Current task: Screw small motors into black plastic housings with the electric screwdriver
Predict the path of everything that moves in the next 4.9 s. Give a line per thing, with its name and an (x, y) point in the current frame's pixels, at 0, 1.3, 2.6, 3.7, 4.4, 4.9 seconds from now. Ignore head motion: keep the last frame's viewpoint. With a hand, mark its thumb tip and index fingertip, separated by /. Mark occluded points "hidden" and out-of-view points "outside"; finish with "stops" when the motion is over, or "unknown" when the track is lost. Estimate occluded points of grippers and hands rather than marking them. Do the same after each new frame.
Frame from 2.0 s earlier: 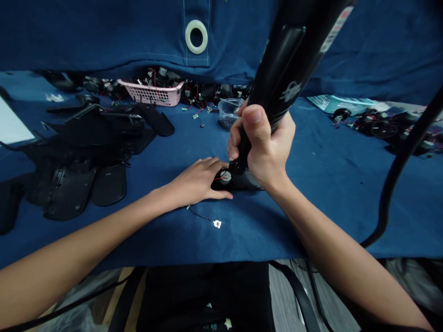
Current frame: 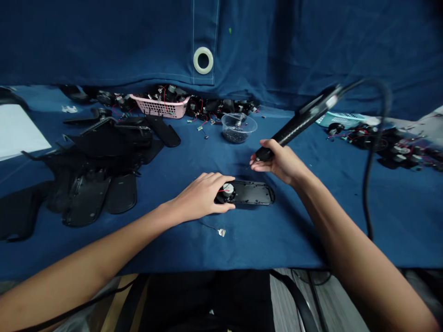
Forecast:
black electric screwdriver: (299, 122) (266, 162) stops
black plastic housing with motor: (246, 193) (236, 165) (266, 109) hidden (280, 121) (275, 136)
left hand: (232, 207)/(235, 181) (222, 170)/(216, 158) (206, 158)/(210, 158) (207, 162)/(212, 161) (209, 165)/(213, 164) (211, 168)/(215, 166)
right hand: (259, 142)/(256, 152) (242, 171)/(238, 168) (268, 105)/(270, 103) unknown

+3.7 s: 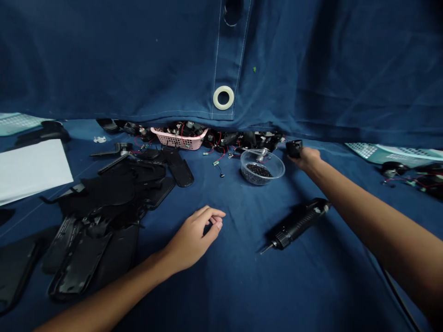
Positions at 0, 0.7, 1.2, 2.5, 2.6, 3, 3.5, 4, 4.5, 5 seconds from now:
black plastic housing with motor: hidden (316, 166) (309, 181) (302, 188) (304, 188) (293, 210) (262, 203) (268, 213) (263, 211) (260, 213)
black plastic housing with motor: hidden (289, 156) (289, 156) (336, 144) (337, 142) (317, 150) (287, 150) hidden hidden hidden
left hand: (220, 222)/(226, 218) (222, 228)/(228, 223) (224, 231)/(230, 226) (310, 176)/(312, 182) (311, 178)/(314, 184) (297, 193)/(311, 206) (271, 194)/(272, 196) (283, 205)/(279, 204) (279, 200)/(273, 202) (285, 198)/(262, 200)

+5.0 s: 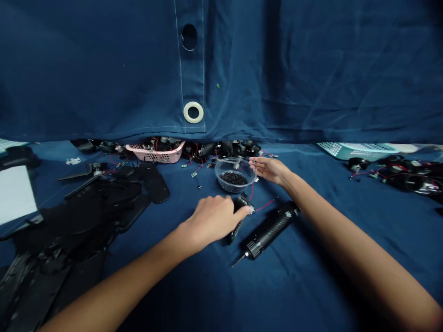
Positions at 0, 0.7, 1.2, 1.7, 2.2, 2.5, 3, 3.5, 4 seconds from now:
left hand: (251, 205)/(234, 208) (251, 159)/(249, 163) (249, 161)/(251, 165) (248, 161)/(250, 164) stops

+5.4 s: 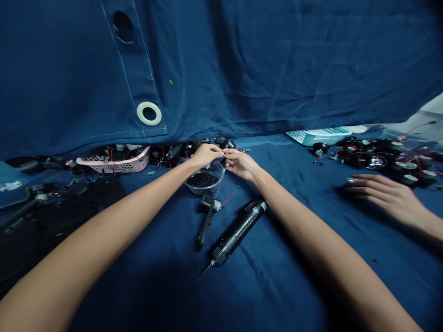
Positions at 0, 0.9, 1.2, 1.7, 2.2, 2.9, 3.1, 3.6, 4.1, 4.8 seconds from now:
left hand: (223, 154)/(223, 154) (221, 151)/(220, 154) (220, 150)/(220, 153) (219, 151)/(219, 153) (220, 151)/(220, 153) (220, 151)/(223, 150) (220, 151)/(223, 150) (221, 155)/(223, 154) (219, 157)/(224, 156) (224, 198)/(227, 191)
right hand: (225, 158)/(224, 150) (228, 151)/(225, 148) (228, 151)/(225, 148) (226, 150)/(224, 148) (225, 151)/(227, 151) (224, 153)/(226, 152) (224, 154)/(226, 152) (225, 152)/(225, 151) (234, 154)/(235, 154) (233, 156)/(237, 148)

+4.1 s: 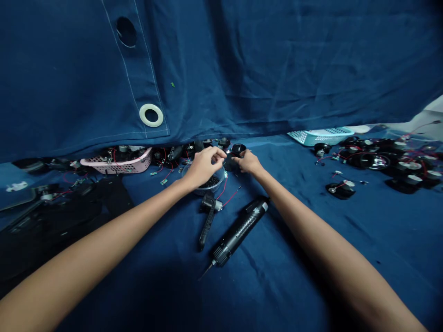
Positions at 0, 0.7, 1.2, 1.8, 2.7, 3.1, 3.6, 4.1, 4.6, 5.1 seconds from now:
black plastic housing with motor: (207, 221) (207, 221) (205, 226) (134, 178) (166, 155) (159, 142) (135, 117) (132, 129) (142, 133) (145, 133)
blue curtain with grommets: (192, 69) (192, 69) (192, 69) (192, 69) (167, 36) (156, 17) outside outside (145, 2) (142, 0)
left hand: (220, 158)/(224, 157) (225, 198)/(227, 192) (161, 220)/(169, 217) (140, 205)/(138, 186) (171, 164)/(160, 156) (164, 146)/(151, 138) (146, 123)/(136, 112) (150, 139)/(142, 130) (158, 143)/(153, 133) (160, 142)/(157, 134)
right hand: (235, 154)/(236, 154) (234, 157)/(238, 149) (215, 223)/(201, 213) (137, 176)/(150, 186) (172, 96)/(171, 96) (163, 89)/(166, 85) (143, 83)/(147, 71) (152, 86)/(155, 80) (164, 105)/(166, 98) (164, 103)/(165, 96)

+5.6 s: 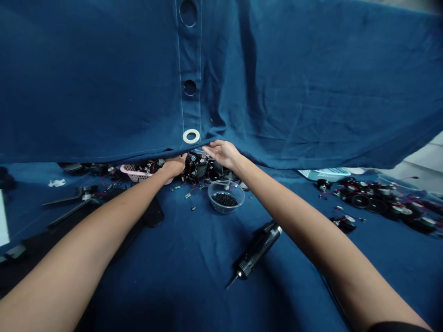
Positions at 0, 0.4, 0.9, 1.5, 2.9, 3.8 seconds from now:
round black motor assembly with wires: (344, 223) (344, 223) (344, 223) hidden outside outside
blue curtain with grommets: (215, 81) (216, 95) stops
left hand: (188, 164)/(188, 155) (189, 168)/(186, 160) (185, 180)/(185, 173) (131, 266)/(136, 262) (102, 309)/(105, 292) outside/(214, 299)
right hand: (210, 143)/(210, 141) (218, 164)/(217, 167) (256, 180)/(255, 181) unknown

